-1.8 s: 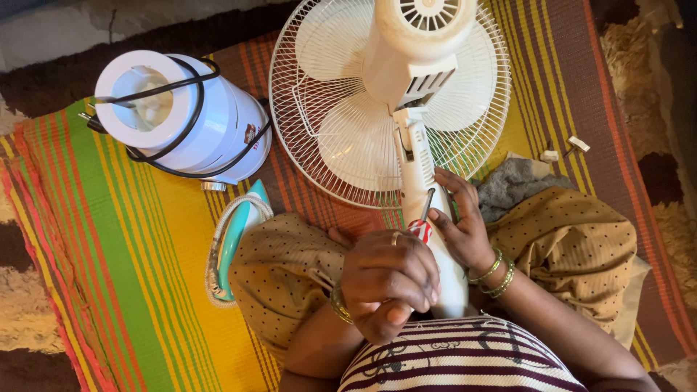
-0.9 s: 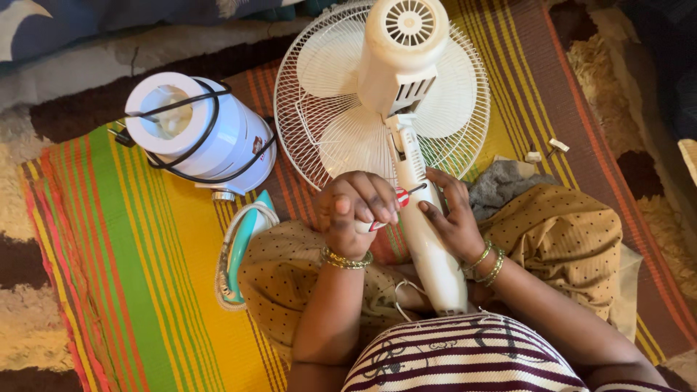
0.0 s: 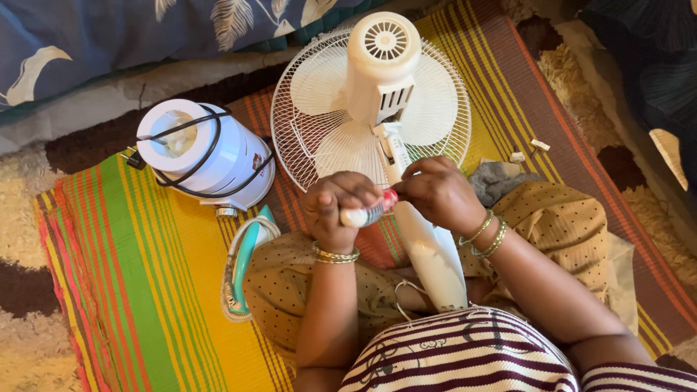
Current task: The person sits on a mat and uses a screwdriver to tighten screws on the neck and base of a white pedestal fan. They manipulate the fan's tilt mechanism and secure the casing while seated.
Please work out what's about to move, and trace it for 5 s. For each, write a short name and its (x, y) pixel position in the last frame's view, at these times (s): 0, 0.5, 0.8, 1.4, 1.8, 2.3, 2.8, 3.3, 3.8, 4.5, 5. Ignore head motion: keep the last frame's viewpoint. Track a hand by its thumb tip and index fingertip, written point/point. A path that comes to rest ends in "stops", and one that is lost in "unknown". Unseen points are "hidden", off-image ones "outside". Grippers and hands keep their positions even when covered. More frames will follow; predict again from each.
screwdriver with stars-and-stripes handle: (384, 200) (383, 203) (384, 201) (373, 201) (374, 201) (363, 196) (368, 199) (366, 201) (370, 198) (360, 199) (350, 205)
left hand: (328, 195)/(356, 205) (336, 214)/(366, 222) (339, 208)/(366, 206) (297, 186)/(343, 204) (297, 181)/(343, 205) (297, 207)/(321, 189) (289, 188)/(333, 200) (316, 221)/(327, 193) (316, 224)/(341, 194) (294, 204)/(336, 188) (298, 190)/(342, 162)
right hand: (403, 199)/(399, 191) (405, 203)/(401, 190) (398, 200)/(394, 191) (391, 199)/(394, 192) (398, 198)/(389, 193) (387, 195)/(390, 191) (400, 194)/(387, 190) (389, 197)/(397, 192) (405, 193)/(395, 187) (395, 195)/(397, 189) (390, 199)/(389, 195)

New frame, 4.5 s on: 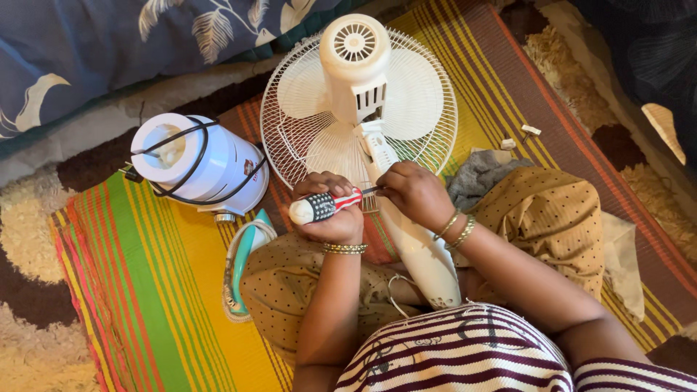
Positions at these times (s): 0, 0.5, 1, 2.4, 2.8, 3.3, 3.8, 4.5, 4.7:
screwdriver with stars-and-stripes handle: (346, 199) (337, 206) (339, 201) (360, 187) (486, 97) (511, 121) (482, 149) (389, 190) (368, 203)
white pedestal fan: (369, 126) (369, 126) (369, 126) (369, 126) (367, 128) (374, 128) (370, 129) (344, 133) (344, 133)
left hand: (281, 209)/(321, 191) (285, 195)/(325, 165) (296, 187)/(333, 177) (305, 165)/(332, 160) (331, 154)/(352, 151) (383, 150)/(388, 147) (377, 153)/(375, 147) (314, 169)/(331, 149) (307, 214)/(347, 199)
right hand: (382, 193)/(383, 187) (378, 197)/(377, 193) (378, 197)/(379, 193) (383, 187)/(388, 181) (429, 157)/(434, 150) (456, 155)/(457, 149) (429, 179)/(427, 174) (409, 196)/(400, 183) (401, 195)/(397, 189)

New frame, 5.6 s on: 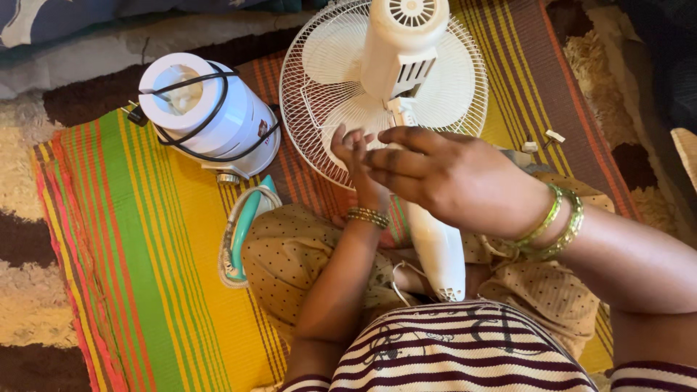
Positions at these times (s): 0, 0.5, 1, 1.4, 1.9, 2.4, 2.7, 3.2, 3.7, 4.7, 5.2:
left hand: (355, 138)/(343, 125) (415, 183)/(400, 171) (438, 188)/(431, 176) (440, 189)/(431, 179) (441, 188)/(436, 182) (440, 190)/(433, 177) (442, 189)/(436, 177) (442, 187)/(436, 176) (440, 185)/(434, 174) stops
right hand: (415, 182)/(381, 167) (462, 164)/(428, 150) (511, 137)/(458, 115) (448, 140)/(494, 108) (454, 130)/(477, 115) (476, 166)/(435, 143) (448, 142)/(503, 129) (461, 148)/(510, 128) (452, 158)/(461, 122) (478, 157)/(447, 140) (440, 188)/(424, 137)

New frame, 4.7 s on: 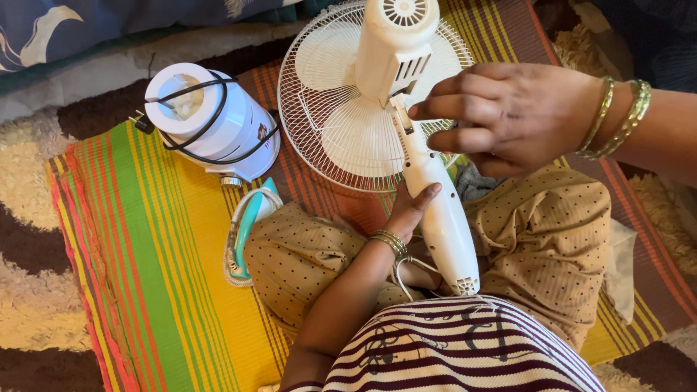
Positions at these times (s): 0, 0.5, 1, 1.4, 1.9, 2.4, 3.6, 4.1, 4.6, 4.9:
screwdriver with stars-and-stripes handle: hidden hidden hidden hidden hidden hidden (458, 133) (440, 144) (416, 169) (420, 135)
left hand: (438, 185)/(432, 174) (436, 186)/(427, 174) (439, 185)/(434, 172) (441, 186)/(435, 176) (441, 188)/(436, 177) (443, 187)/(437, 177) (439, 191)/(427, 171) (443, 189)/(429, 174) (396, 192)/(394, 178) (440, 189)/(430, 174)
right hand: (470, 157)/(438, 141) (435, 188)/(417, 139) (420, 153)/(458, 108) (427, 142)/(450, 109) (435, 116)/(463, 88) (425, 137)/(449, 106) (422, 162)/(428, 135) (437, 151)/(438, 122) (398, 188)/(409, 176) (396, 165)/(396, 134)

